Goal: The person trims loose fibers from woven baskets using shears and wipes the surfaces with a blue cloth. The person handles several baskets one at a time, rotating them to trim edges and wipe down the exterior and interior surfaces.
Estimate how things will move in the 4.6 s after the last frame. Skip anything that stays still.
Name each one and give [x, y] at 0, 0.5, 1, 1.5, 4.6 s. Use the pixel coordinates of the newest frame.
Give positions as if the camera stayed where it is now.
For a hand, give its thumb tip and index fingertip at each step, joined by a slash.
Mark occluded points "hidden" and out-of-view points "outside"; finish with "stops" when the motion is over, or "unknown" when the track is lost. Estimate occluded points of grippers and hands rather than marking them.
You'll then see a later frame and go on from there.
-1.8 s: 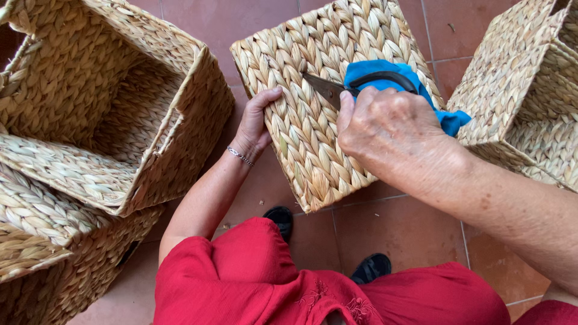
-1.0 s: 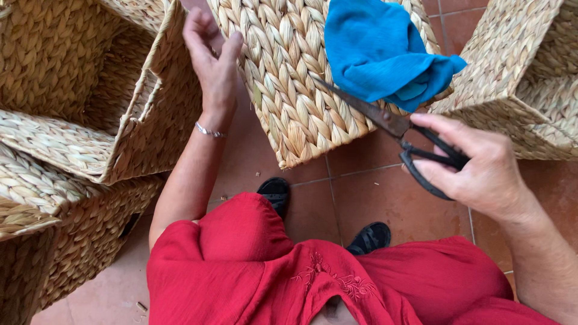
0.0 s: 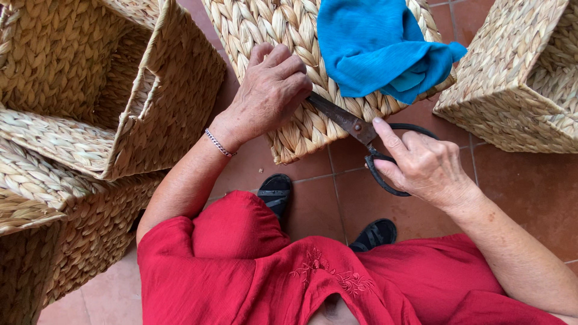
black-handled metal shears: [363, 132] [367, 135] [365, 133] [368, 143] outside
blue cloth: [381, 50] [381, 50] [381, 50] [381, 50] [345, 33]
woven rectangular basket: [321, 68] [321, 68] [321, 68] [321, 68] [340, 45]
left hand: [307, 91]/[303, 88] [306, 93]/[302, 90] [305, 95]/[303, 90] [277, 78]/[278, 77] [331, 142]/[368, 81]
right hand: [378, 163]/[377, 121] [384, 165]/[382, 127] [376, 164]/[375, 122] [379, 163]/[387, 126] unknown

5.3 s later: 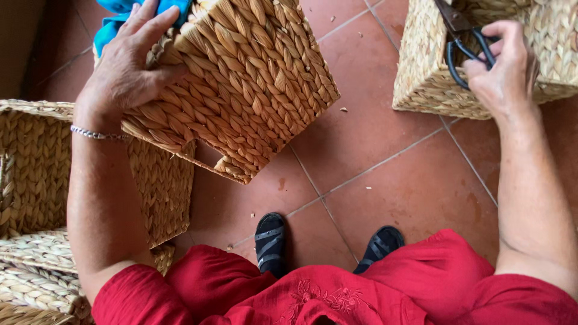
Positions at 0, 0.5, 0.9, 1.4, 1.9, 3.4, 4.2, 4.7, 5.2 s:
black-handled metal shears: [459, 27] [351, 65] [352, 80] [348, 86] [349, 93] [397, 66] [401, 66] [361, 43] [351, 31]
blue cloth: [140, 16] [149, 15] [165, 24] [107, 77] [52, 129] [98, 126] stops
woven rectangular basket: [230, 81] [233, 79] [237, 82] [242, 88] [260, 83] [266, 86] [285, 104] [272, 103] [272, 103]
left hand: [186, 75]/[177, 9] [172, 65]/[165, 5] [176, 62]/[168, 17] unknown
right hand: [468, 63]/[489, 37] [347, 82]/[359, 58] [344, 79]/[346, 78] [344, 88]/[342, 88] [351, 90]/[351, 91] [397, 71]/[398, 60] [397, 86]/[415, 59] [360, 76]/[375, 42] [351, 71]/[366, 32]

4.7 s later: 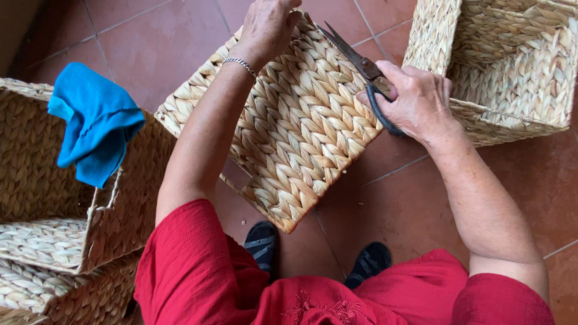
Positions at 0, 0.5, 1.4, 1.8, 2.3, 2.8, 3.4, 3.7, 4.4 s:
black-handled metal shears: [368, 70] [359, 64] [372, 64] [367, 80] [370, 86] [339, 75] [351, 75] [410, 79] [393, 114]
woven rectangular basket: [275, 117] [275, 117] [275, 117] [275, 117] [275, 117] [275, 117] [275, 117] [291, 113] [277, 114]
left hand: [298, 13]/[297, 3] [308, 8]/[309, 13] outside/[264, 0] [271, 29]/[271, 28] [283, 31]/[288, 34] [285, 28]/[285, 33] [269, 11]/[269, 20] unknown
right hand: [359, 99]/[375, 69] [350, 93]/[367, 59] [362, 92]/[376, 65] [363, 112]/[376, 74] [365, 118]/[380, 78] [335, 109]/[350, 69] [349, 104]/[362, 68] [402, 109]/[419, 78] [390, 147]/[406, 108]

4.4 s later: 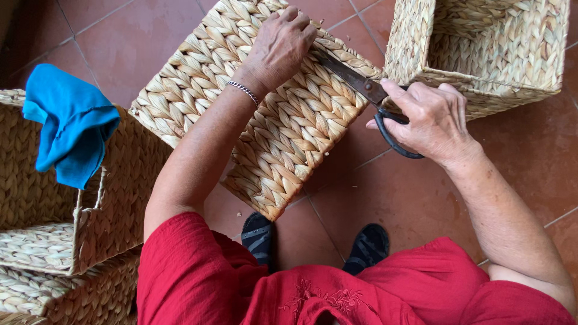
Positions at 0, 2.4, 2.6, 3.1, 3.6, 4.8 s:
black-handled metal shears: [372, 90] [410, 97] [407, 97] [424, 51] hidden [449, 37]
woven rectangular basket: [257, 101] [257, 124] [256, 123] [302, 110] [296, 107] [242, 71]
left hand: [307, 37]/[306, 34] [273, 241]/[275, 186] [284, 222]/[285, 188] [225, 153]/[235, 116] [192, 102]/[214, 91] [152, 54]/[155, 55]
right hand: [372, 125]/[385, 83] [392, 77]/[395, 75] [390, 70]/[383, 70] [400, 24]/[406, 22] unknown

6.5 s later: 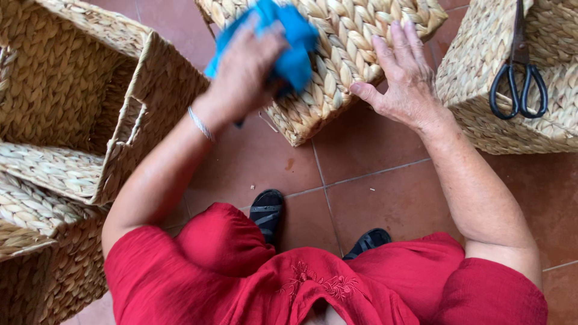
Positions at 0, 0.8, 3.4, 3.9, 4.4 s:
blue cloth: [273, 47] outside [315, 83] [349, 97] [411, 70]
woven rectangular basket: [325, 54] [320, 38] hidden [287, 84] [287, 84]
left hand: [278, 79]/[286, 46] outside [287, 96]/[305, 80] [347, 99]/[347, 50] [277, 114]/[264, 120]
right hand: [357, 85]/[379, 36] [392, 61]/[428, 14] unknown

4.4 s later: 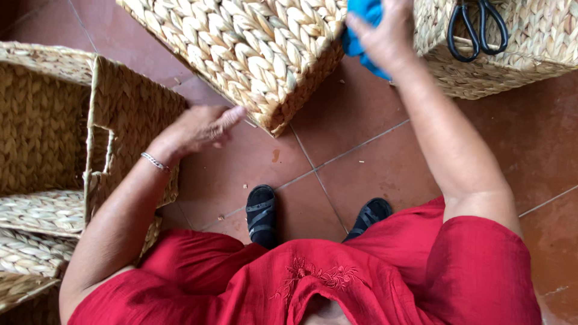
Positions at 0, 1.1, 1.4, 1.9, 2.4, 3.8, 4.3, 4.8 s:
blue cloth: [363, 34] [310, 54] [317, 39] [280, 82] [431, 8] outside [292, 139] [275, 27]
woven rectangular basket: [248, 50] [242, 43] [244, 35] outside [278, 18] [261, 43] [279, 40] [268, 63]
left hand: [241, 110]/[233, 119] [253, 90]/[274, 85] [249, 77]/[274, 75] [234, 28]/[255, 53] outside [176, 32]/[190, 43] [156, 4]/[183, 2] [150, 11]/[174, 18]
right hand: [347, 24]/outside [303, 93]/[320, 39] [315, 66]/[319, 26] [292, 100]/[286, 70] outside outside [316, 141]/[285, 131] [299, 41]/[281, 23]

